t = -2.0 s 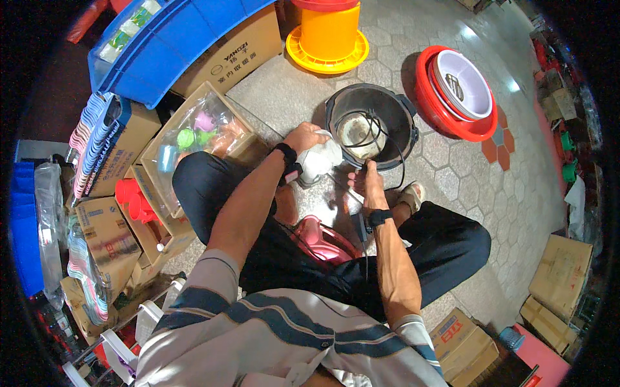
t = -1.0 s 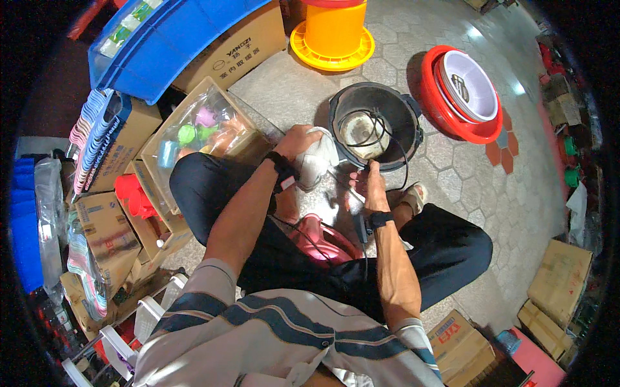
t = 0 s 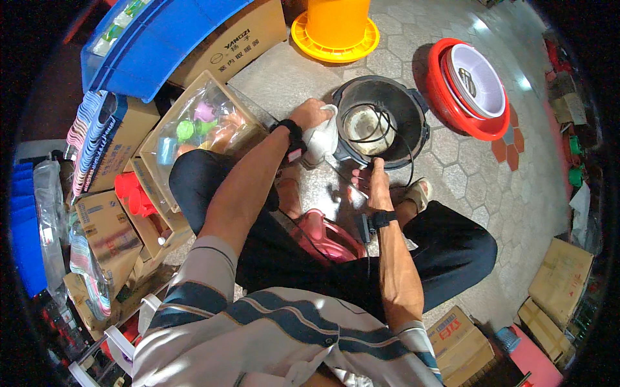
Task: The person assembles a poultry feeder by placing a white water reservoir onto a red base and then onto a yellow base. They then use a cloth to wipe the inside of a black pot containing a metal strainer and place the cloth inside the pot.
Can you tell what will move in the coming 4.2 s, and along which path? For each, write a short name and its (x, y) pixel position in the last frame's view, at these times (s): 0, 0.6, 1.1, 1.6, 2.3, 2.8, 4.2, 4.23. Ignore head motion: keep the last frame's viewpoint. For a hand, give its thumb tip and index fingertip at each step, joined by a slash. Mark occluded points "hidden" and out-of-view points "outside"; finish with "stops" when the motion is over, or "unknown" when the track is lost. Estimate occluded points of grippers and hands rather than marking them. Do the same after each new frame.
white cloth: (322, 138) (325, 188) (324, 165) (337, 189) (322, 162) (323, 161) (327, 117) (327, 116)
left hand: (331, 118)/(328, 117) (334, 169)/(327, 166) (329, 133)/(319, 133) (348, 162)/(334, 161) (329, 137)/(322, 136) (329, 135)/(323, 140) (338, 95)/(332, 91) (339, 94)/(332, 90)

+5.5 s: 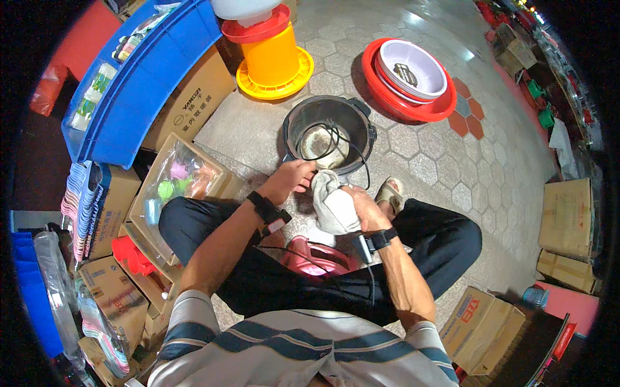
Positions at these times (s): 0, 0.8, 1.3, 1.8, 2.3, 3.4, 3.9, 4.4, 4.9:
white cloth: (333, 202) (351, 215) (339, 221) (336, 214) (340, 192) (333, 176) (359, 172) (404, 177) (370, 171)
black cooker pot with power cord: (327, 136) (322, 137) (260, 125) (228, 120) stops
left hand: (313, 170)/(317, 177) (317, 163)/(319, 164) (258, 149)/(260, 149) (223, 134)/(228, 139) (274, 135)/(282, 142) (334, 171)/(332, 158) (366, 163)/(356, 139) (401, 180)/(395, 170) (390, 162)/(371, 141)
right hand: (339, 189)/(333, 193) (357, 204)/(351, 206) (343, 206)/(338, 210) (343, 197)/(339, 203) (355, 174)/(341, 177) (360, 162)/(333, 159) (388, 157)/(355, 150) (439, 162)/(409, 152) (404, 163)/(382, 159)

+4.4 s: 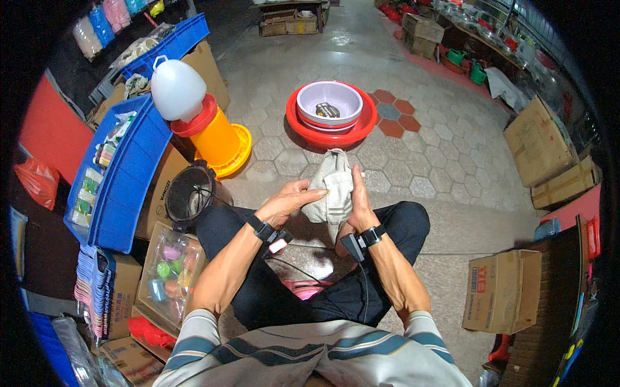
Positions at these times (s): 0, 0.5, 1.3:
white cloth: (331, 191) (308, 199) (314, 148)
left hand: (323, 192)/(324, 189) (315, 184)/(301, 177) (309, 139)/(313, 136)
right hand: (355, 166)/(331, 170) (328, 180)/(317, 187) (340, 132)/(333, 138)

